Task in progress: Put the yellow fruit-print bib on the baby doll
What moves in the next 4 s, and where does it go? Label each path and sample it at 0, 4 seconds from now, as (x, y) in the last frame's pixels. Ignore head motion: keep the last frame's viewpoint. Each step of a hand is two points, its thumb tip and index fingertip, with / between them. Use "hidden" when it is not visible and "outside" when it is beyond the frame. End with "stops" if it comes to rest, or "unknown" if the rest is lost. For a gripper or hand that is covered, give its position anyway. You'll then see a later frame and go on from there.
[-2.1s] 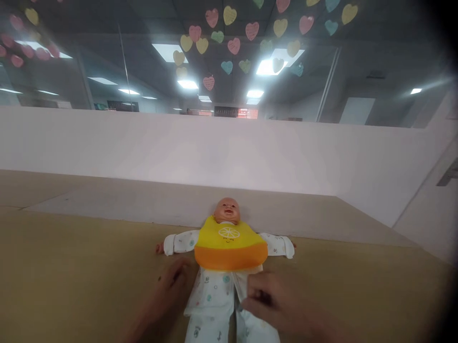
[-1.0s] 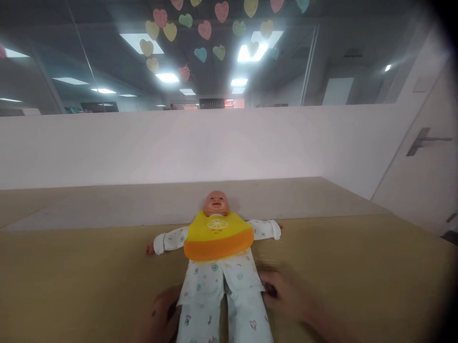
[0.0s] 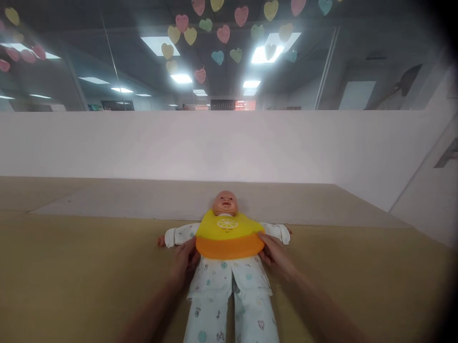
yellow lemon-print bib: (228, 233) (229, 243)
left hand: (195, 236)/(192, 258) (210, 198)/(216, 201)

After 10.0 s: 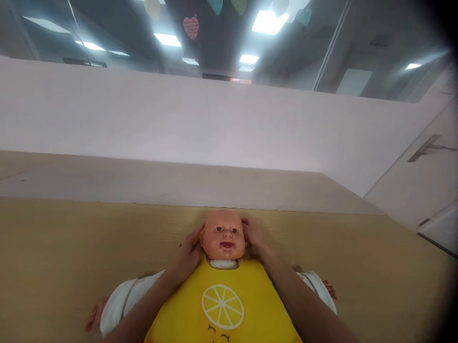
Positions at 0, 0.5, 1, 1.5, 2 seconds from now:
left hand: (203, 243)/(207, 225) (201, 242)/(203, 228) (201, 234)/(199, 213) (209, 246)/(210, 217) (209, 250)/(213, 223)

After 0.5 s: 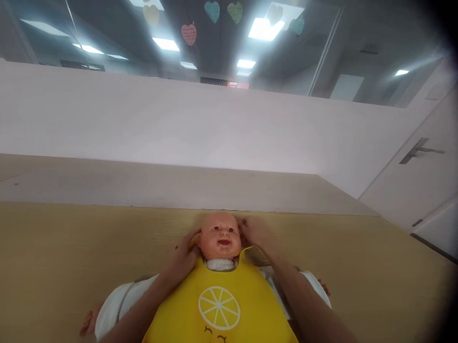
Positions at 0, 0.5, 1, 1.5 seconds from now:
left hand: (198, 245)/(201, 231) (199, 236)/(197, 215) (206, 248)/(207, 219) (206, 252)/(210, 225)
right hand: (240, 223)/(244, 231) (247, 196)/(238, 217) (213, 247)/(201, 240) (227, 240)/(233, 239)

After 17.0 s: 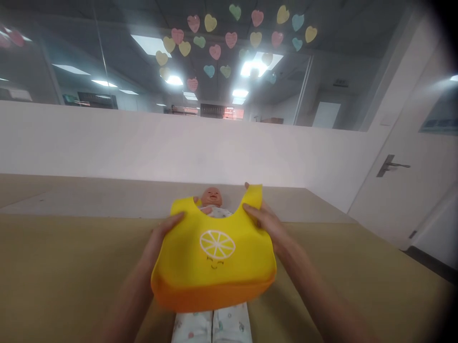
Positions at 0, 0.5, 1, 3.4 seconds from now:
yellow lemon-print bib: (215, 257) (211, 219) (210, 222) (210, 225)
left hand: (185, 214)/(201, 217) (196, 193)/(200, 198) unknown
right hand: (243, 205)/(249, 187) (226, 193)/(230, 182) (225, 199)/(226, 190) (221, 197)/(221, 198)

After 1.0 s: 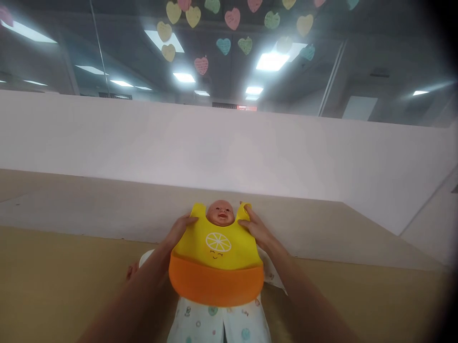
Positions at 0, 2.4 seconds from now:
right hand: (240, 220)/(242, 204) (234, 215)/(233, 214)

